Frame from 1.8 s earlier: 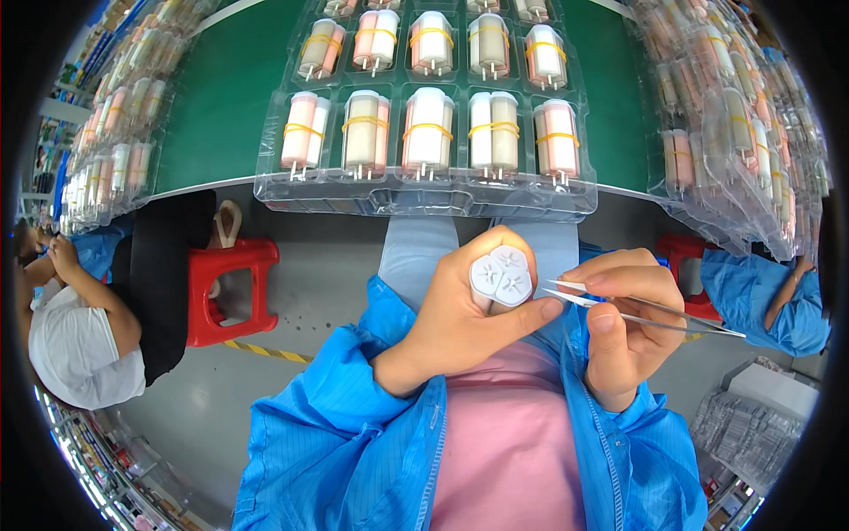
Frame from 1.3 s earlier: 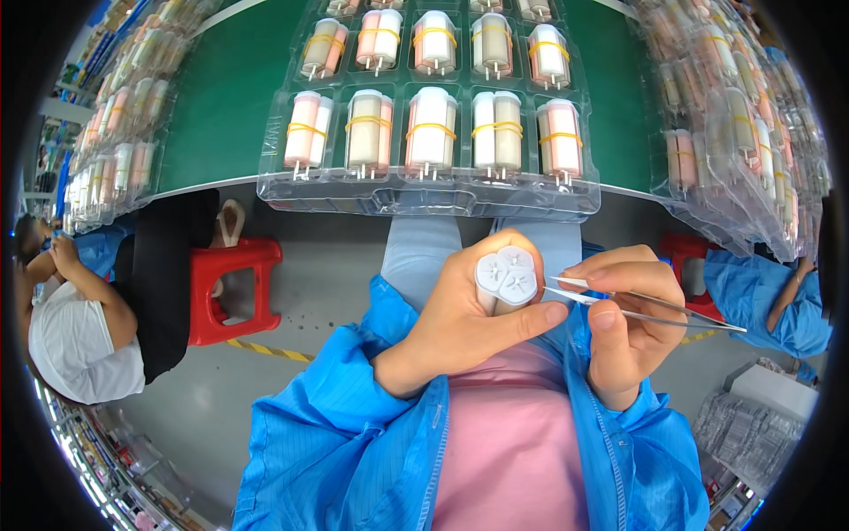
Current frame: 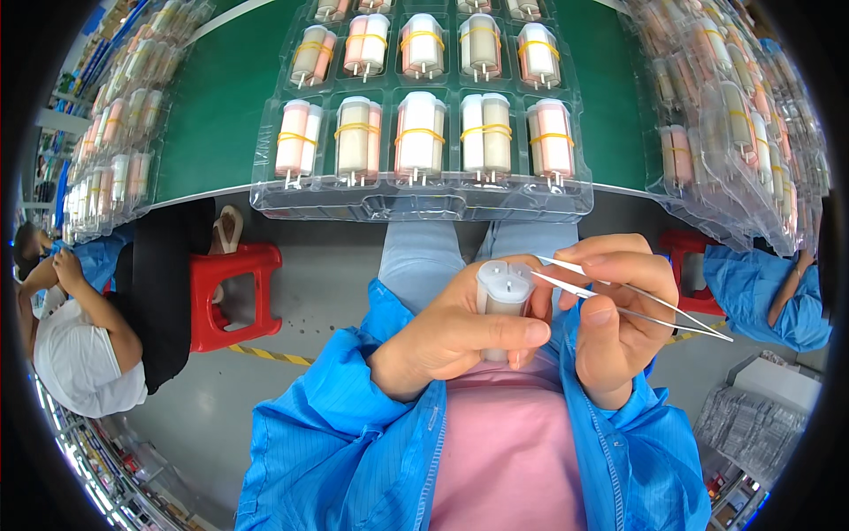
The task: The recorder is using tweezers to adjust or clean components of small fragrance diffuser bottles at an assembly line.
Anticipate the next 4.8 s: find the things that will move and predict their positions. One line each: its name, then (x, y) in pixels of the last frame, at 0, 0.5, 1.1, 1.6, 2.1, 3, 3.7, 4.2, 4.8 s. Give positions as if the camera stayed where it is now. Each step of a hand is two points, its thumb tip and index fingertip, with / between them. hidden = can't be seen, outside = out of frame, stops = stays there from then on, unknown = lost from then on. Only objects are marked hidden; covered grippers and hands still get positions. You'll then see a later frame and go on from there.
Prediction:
white-tipped metal tweezers: (626, 297) (658, 208) (636, 174) (628, 176) (638, 168) (614, 317) (611, 312) (613, 309) (614, 330)
rubber-banded bundle of three diffuser bottles: (504, 297) (489, 288) outside outside outside outside hidden hidden hidden
rubber-banded bundle of three diffuser bottles: (475, 4) (475, 4) (475, 4) outside (462, 212) (514, 301) stops
left hand: (550, 330)/(543, 311) (527, 336)/(528, 281) outside (488, 3)/outside (542, 250)/(520, 194) (544, 303)/(528, 286) (541, 302)/(527, 285) (539, 301)/(523, 287) (533, 298)/(517, 279)
right hand: (585, 306)/(589, 263) (616, 195)/(626, 166) (602, 148)/(612, 132) (592, 149)/(608, 134) (610, 151)/(616, 135) (537, 337)/(550, 300) (536, 332)/(548, 301) (538, 323)/(547, 301) (528, 330)/(539, 312)

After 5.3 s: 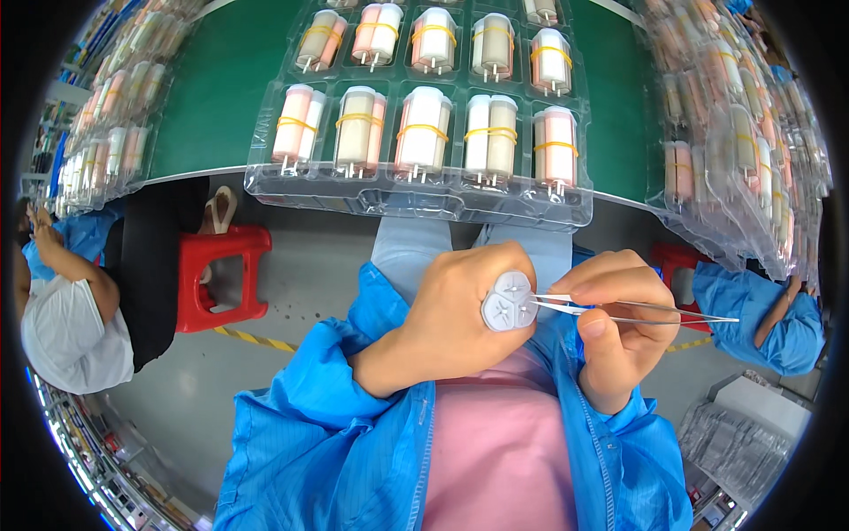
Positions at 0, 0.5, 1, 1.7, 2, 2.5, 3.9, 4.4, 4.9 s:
white-tipped metal tweezers: (630, 311) (621, 307) (622, 310) (622, 306) (617, 319) (611, 319) (622, 315) (628, 311) (622, 298)
left hand: (532, 315)/(522, 293) (541, 332)/(533, 307) (538, 343)/(539, 307) (532, 326)/(527, 301) (527, 318)/(520, 299) (515, 310)/(510, 291) (533, 322)/(525, 299) (539, 335)/(528, 312) (532, 307)/(519, 285)
right hand: (567, 322)/(575, 293) (549, 315)/(560, 287) (546, 318)/(557, 293) (545, 311)/(552, 292) (538, 316)/(543, 301) (537, 318)/(550, 296) (550, 316)/(561, 291) (569, 319)/(574, 290) (568, 306)/(570, 275)

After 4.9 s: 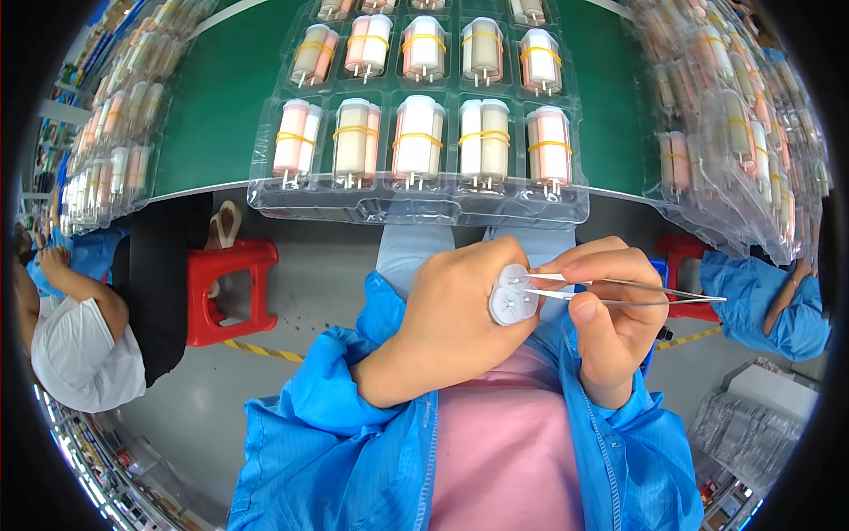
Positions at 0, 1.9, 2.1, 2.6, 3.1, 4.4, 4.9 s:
white-tipped metal tweezers: (621, 292) (608, 315) (607, 313) (607, 306) (607, 316) (619, 323) (620, 310)
left hand: (535, 306)/(520, 285) (534, 292)/(511, 281) (532, 290)/(510, 280) (529, 288)/(507, 282) (523, 287)/(508, 279) (533, 318)/(520, 296) (543, 324)/(522, 299)
right hand: (567, 303)/(568, 272) (534, 324)/(546, 296) (535, 323)/(546, 295) (540, 317)/(548, 297) (527, 320)/(538, 303) (548, 333)/(562, 300) (544, 314)/(558, 286)

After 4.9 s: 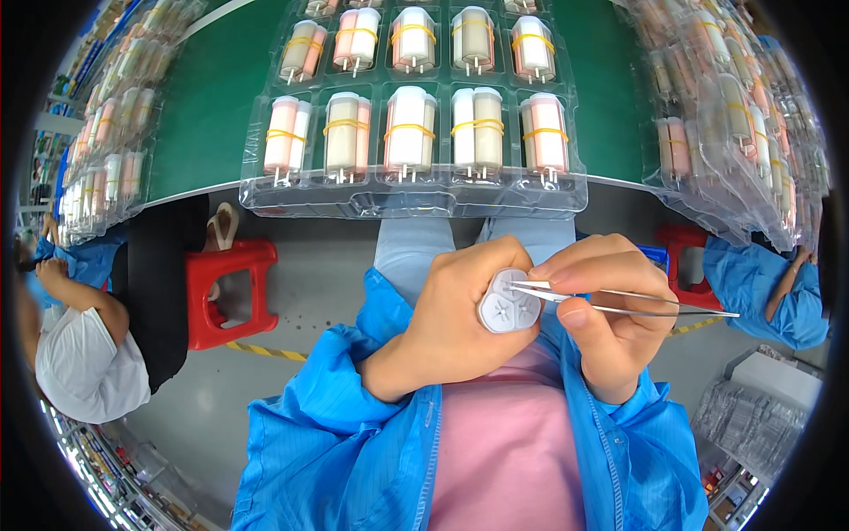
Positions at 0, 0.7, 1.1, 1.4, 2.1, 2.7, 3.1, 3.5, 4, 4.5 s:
white-tipped metal tweezers: (624, 301) (622, 303) (624, 304) (625, 307) (611, 348) (640, 303) (624, 312) (625, 328) (668, 283) (642, 292)
left hand: (545, 316)/(522, 291) (545, 315)/(524, 291) (545, 315)/(524, 290) (537, 313)/(520, 290) (522, 294)/(512, 280) (527, 301)/(517, 288) (535, 309)/(522, 290) (527, 297)/(518, 281) (541, 331)/(525, 319) (544, 331)/(526, 320)
right hand: (545, 307)/(559, 278) (543, 309)/(555, 284) (544, 309)/(556, 285) (543, 311)/(555, 290) (526, 317)/(536, 302) (574, 308)/(584, 283) (543, 317)/(561, 292) (536, 318)/(553, 296) (617, 295)/(620, 266) (589, 306)/(591, 272)

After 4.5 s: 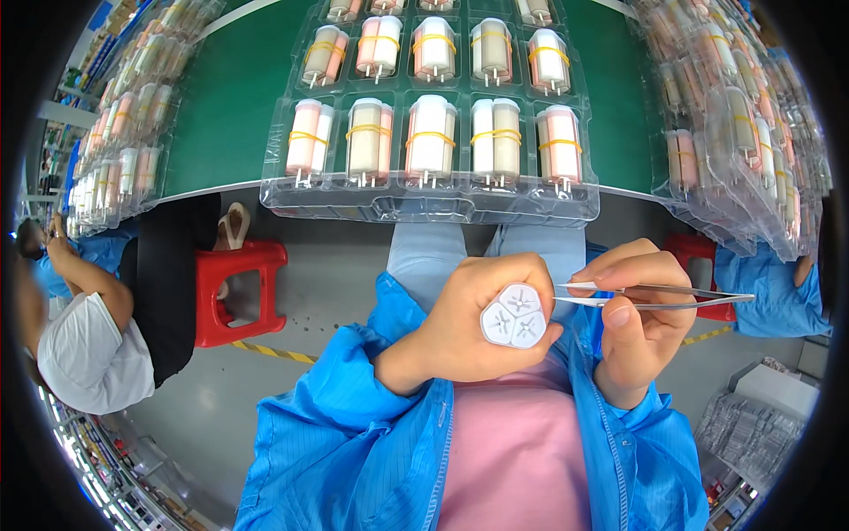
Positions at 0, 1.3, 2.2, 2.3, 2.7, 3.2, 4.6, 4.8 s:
white-tipped metal tweezers: (650, 296) (625, 320) (630, 315) (631, 313) (649, 303) (650, 311) (660, 328) (662, 316)
rubber-banded bundle of three diffuser bottles: (513, 317) (523, 297) (528, 301) (527, 299) (532, 285) (531, 284) (522, 285) (528, 291)
left hand: (555, 335)/(539, 323) (550, 303)/(540, 283) (551, 302)/(539, 284) (552, 301)/(540, 284) (558, 287)/(547, 272) (557, 286)/(547, 271) (548, 299)/(542, 281) (551, 303)/(547, 283)
right hand: (600, 310)/(603, 277) (543, 332)/(559, 302) (557, 327)/(567, 307) (559, 325)/(570, 305) (573, 310)/(584, 291) (567, 315)/(581, 298) (574, 328)/(592, 303) (578, 314)/(596, 287)

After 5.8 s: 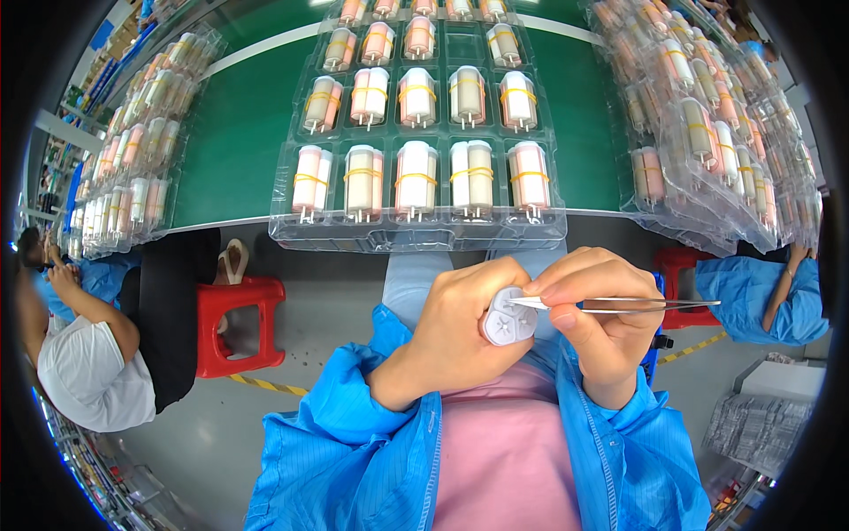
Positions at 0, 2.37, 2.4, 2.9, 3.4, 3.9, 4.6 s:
white-tipped metal tweezers: (613, 304) (619, 288) (617, 287) (613, 285) (626, 275) (628, 276) (618, 277)
rubber-banded bundle of three diffuser bottles: (508, 317) (497, 308) (497, 305) (496, 302) (528, 306) (536, 324) (534, 334)
left hand: (527, 324)/(526, 300) (535, 332)/(523, 316) (536, 333)/(523, 316) (543, 341)/(529, 317) (545, 341)/(557, 277) (560, 363)/(552, 286) (562, 381)/(551, 284)
right hand: (541, 314)/(549, 296) (564, 302)/(564, 273) (564, 300)/(564, 272) (563, 299)/(563, 267) (588, 281)/(591, 247) (587, 283)/(587, 251) (575, 287)/(575, 257)

